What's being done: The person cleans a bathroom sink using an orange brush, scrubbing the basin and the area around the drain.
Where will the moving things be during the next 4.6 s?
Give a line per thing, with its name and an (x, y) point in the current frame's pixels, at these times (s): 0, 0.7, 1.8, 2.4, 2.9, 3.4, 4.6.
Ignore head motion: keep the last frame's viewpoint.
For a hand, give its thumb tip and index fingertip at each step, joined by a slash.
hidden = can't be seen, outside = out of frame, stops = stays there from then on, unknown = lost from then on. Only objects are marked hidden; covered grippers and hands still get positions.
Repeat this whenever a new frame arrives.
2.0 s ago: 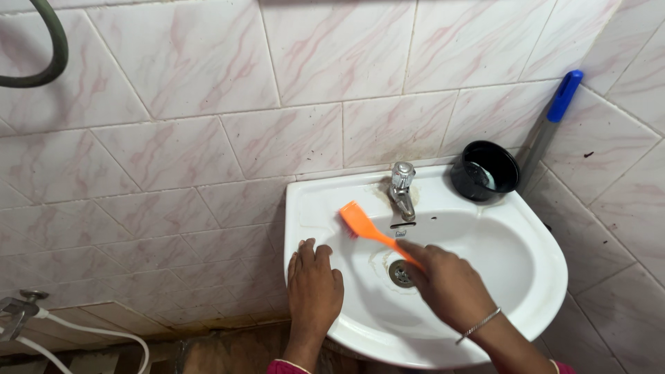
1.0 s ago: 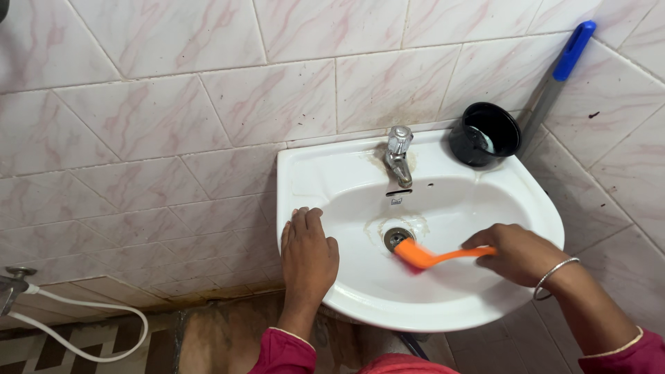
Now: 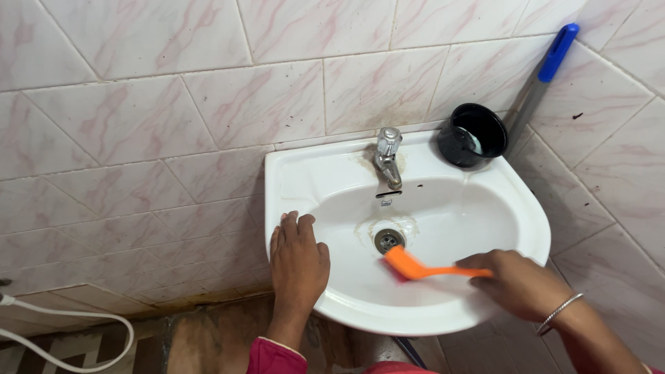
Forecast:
orange scrub brush with red bristles: (443, 271) (486, 262) (527, 265) (518, 239) (531, 238) (531, 249) (494, 213)
right hand: (474, 284)/(463, 267) (513, 287)/(506, 273) (569, 301)/(561, 272) (550, 261)/(530, 239) (579, 265)/(568, 243) (577, 267)/(579, 236) (513, 183)/(502, 200)

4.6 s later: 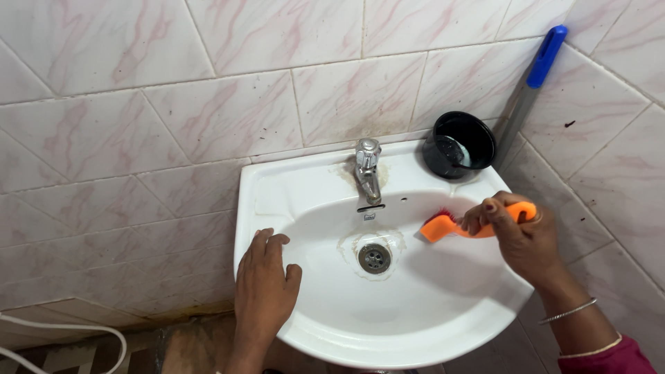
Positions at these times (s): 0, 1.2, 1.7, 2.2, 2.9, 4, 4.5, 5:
orange scrub brush with red bristles: (474, 231) (481, 238) (486, 235) (495, 208) (470, 210) (468, 235) (470, 235) (452, 249)
right hand: (491, 200)/(482, 216) (492, 226)/(478, 234) (507, 234)/(498, 234) (552, 163)/(544, 173) (472, 185)/(479, 182) (507, 193)/(482, 217) (458, 220)/(455, 232) (473, 226)/(464, 251)

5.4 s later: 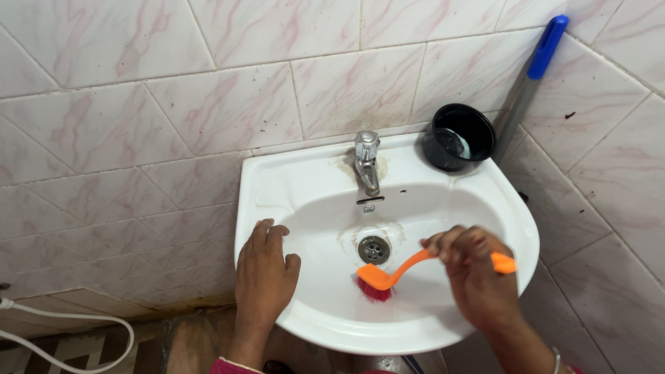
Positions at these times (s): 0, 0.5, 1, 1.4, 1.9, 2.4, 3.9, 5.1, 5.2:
orange scrub brush with red bristles: (424, 256) (448, 238) (447, 236) (475, 219) (474, 218) (383, 277) (279, 239) (323, 227) (348, 232)
left hand: (286, 256)/(280, 231) (289, 256)/(281, 232) (291, 262)/(285, 235) (293, 264)/(285, 235) (295, 263)/(287, 234) (393, 295)/(382, 249) (294, 236)/(300, 228) (335, 218)/(340, 218) (359, 225)/(363, 225)
right hand: (477, 238)/(457, 261) (510, 196)/(481, 225) (475, 193)/(471, 226) (493, 186)/(495, 224) (491, 177)/(490, 212) (355, 268)/(368, 258) (435, 268)/(441, 261) stops

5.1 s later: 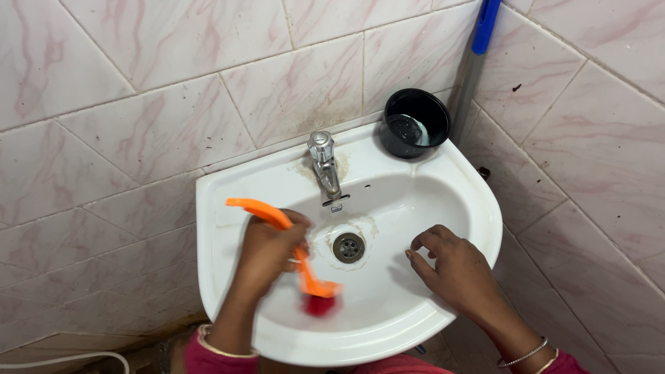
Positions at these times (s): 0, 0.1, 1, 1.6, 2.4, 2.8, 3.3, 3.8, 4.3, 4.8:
orange scrub brush with red bristles: (293, 237) (320, 237) (280, 253) (285, 259) (311, 262) (323, 277) (313, 271) (311, 268) (313, 261) (313, 255)
left hand: (304, 226)/(310, 224) (330, 230)/(334, 227) (298, 245)/(304, 240) (305, 247)/(309, 241) (328, 256)/(334, 253) (343, 268)/(349, 262) (334, 264)/(341, 257) (329, 260)/(334, 254) (331, 258)/(337, 255) (331, 251)/(336, 251)

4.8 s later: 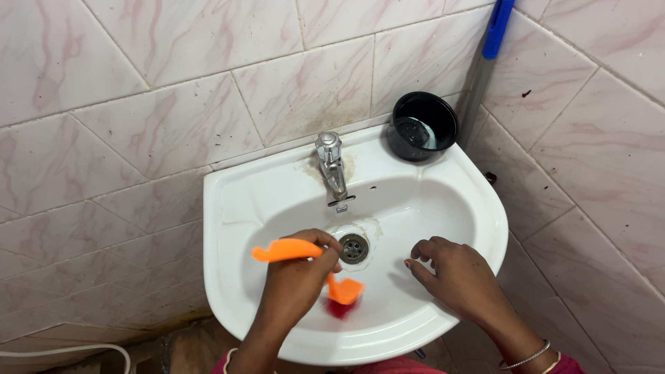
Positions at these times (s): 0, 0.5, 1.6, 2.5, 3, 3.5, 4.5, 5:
orange scrub brush with red bristles: (315, 256) (312, 249) (300, 257) (308, 263) (345, 248) (349, 268) (299, 261) (312, 263)
left hand: (333, 251)/(338, 252) (327, 248)/(333, 245) (303, 245)/(310, 243) (308, 252)/(313, 248) (350, 237)/(354, 234) (375, 266)/(377, 260) (319, 254)/(325, 250) (321, 252)/(328, 250)
right hand: (408, 266)/(415, 262) (409, 266)/(415, 261) (436, 237)/(437, 238) (438, 241)/(440, 242) stops

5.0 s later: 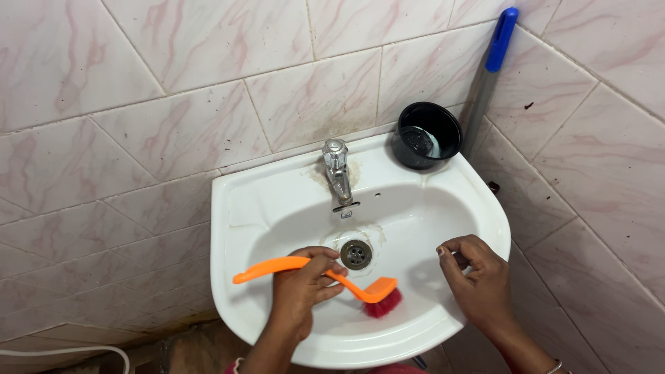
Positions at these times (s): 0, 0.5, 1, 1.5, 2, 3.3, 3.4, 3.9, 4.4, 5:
orange scrub brush with red bristles: (317, 267) (321, 257) (297, 265) (259, 248) (305, 254) (316, 295) (305, 291) (293, 284) (305, 281) (317, 274)
left hand: (326, 256)/(333, 255) (333, 254)/(342, 254) (319, 261)/(319, 257) (280, 244)/(285, 244) (320, 248)/(326, 249) (329, 305)/(339, 295) (320, 293)/(330, 292) (302, 292)/(310, 286) (311, 292)/(320, 288) (327, 286)/(335, 280)

